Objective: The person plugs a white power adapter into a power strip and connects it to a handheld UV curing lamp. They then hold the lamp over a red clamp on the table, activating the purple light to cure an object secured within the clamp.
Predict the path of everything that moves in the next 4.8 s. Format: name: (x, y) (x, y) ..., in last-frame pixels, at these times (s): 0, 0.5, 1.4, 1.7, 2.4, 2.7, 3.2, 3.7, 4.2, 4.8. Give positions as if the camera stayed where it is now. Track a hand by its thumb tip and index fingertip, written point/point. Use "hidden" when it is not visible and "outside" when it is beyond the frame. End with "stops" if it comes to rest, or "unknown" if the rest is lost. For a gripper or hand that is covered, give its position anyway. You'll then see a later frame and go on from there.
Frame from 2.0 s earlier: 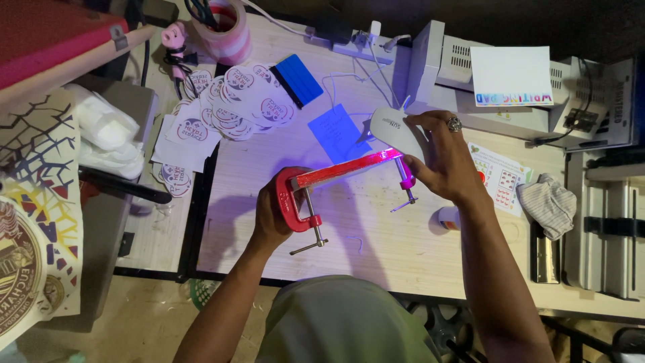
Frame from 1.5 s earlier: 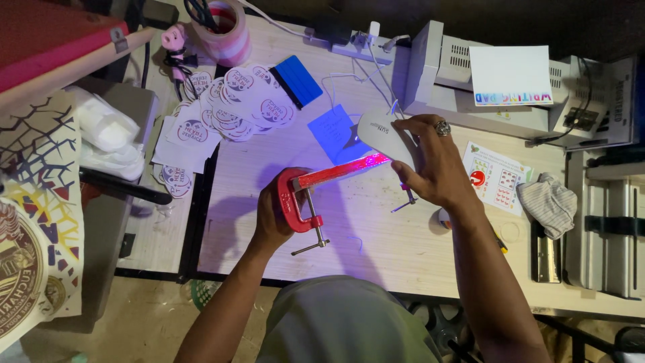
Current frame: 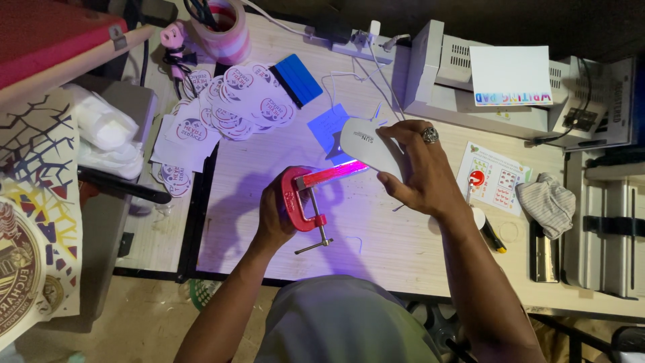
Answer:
white handheld UV lamp: (372, 147) (365, 149) (349, 156) (336, 161) (343, 155) (365, 143) (388, 133) (404, 126) (410, 125) (413, 124)
red-edged pad held in red C-clamps: (343, 172) (343, 172) (337, 175) (326, 185) (334, 176) (343, 170) (345, 169) stops
right hand: (377, 177)/(386, 130) (372, 179)/(380, 132) (358, 187)/(363, 136) (347, 193)/(350, 141) (352, 188)/(357, 137) (370, 173)/(380, 127) (390, 156)/(401, 119) (406, 143)/(417, 114) (410, 139)/(423, 112) (415, 138)/(427, 110)

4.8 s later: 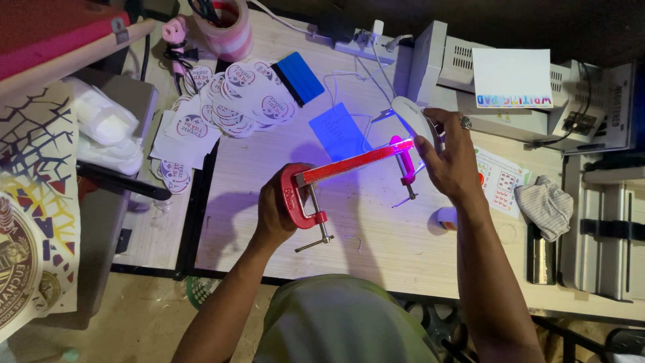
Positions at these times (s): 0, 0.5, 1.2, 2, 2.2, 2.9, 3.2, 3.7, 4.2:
right hand: (417, 139)/(429, 112) (419, 141)/(430, 114) (412, 150)/(425, 116) (411, 151)/(427, 118) (410, 148)/(426, 115) (410, 143)/(430, 114) (412, 145)/(428, 114) (414, 149)/(425, 116) (404, 147)/(423, 116)

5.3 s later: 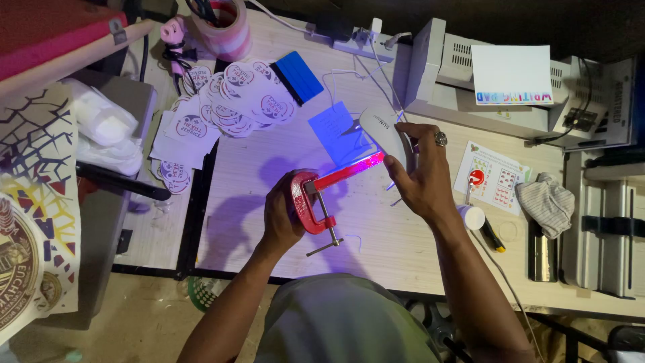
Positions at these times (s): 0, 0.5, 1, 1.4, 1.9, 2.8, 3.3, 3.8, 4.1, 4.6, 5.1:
white handheld UV lamp: (386, 139) (383, 142) (381, 146) (382, 150) (401, 159) (363, 179) (351, 184) (352, 185) (350, 185) (347, 190) (347, 190)
red-edged pad held in red C-clamps: (346, 173) (344, 173) (342, 175) (339, 177) (338, 178) (326, 185) (334, 188) stops
left hand: (315, 198)/(309, 179) (318, 197)/(312, 177) (320, 199)/(315, 180) (325, 205)/(318, 184) (318, 206)/(320, 184) (317, 203)/(318, 189) (316, 206)/(321, 192) (315, 204)/(320, 190) (314, 205)/(318, 191) (319, 206)/(319, 195) (318, 209)/(320, 198)
right hand: (384, 159)/(401, 128) (381, 165)/(398, 135) (377, 169)/(393, 141) (376, 172)/(392, 147) (404, 168)/(413, 151) (372, 182)/(373, 171) (357, 189)/(359, 174) (359, 190)/(355, 175) (357, 190)/(353, 176) stops

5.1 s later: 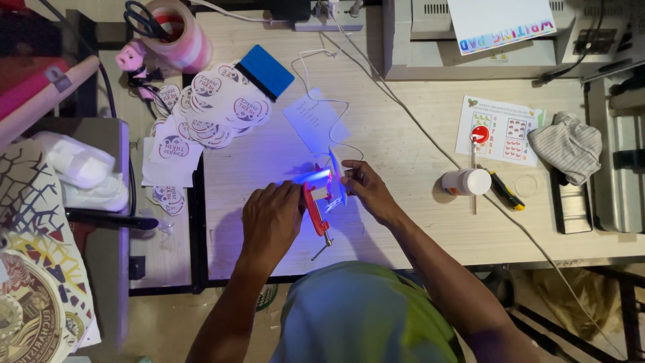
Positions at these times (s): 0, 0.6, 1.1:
right hand: (343, 180)/(342, 165) (344, 191)/(343, 170) (343, 195)/(345, 169)

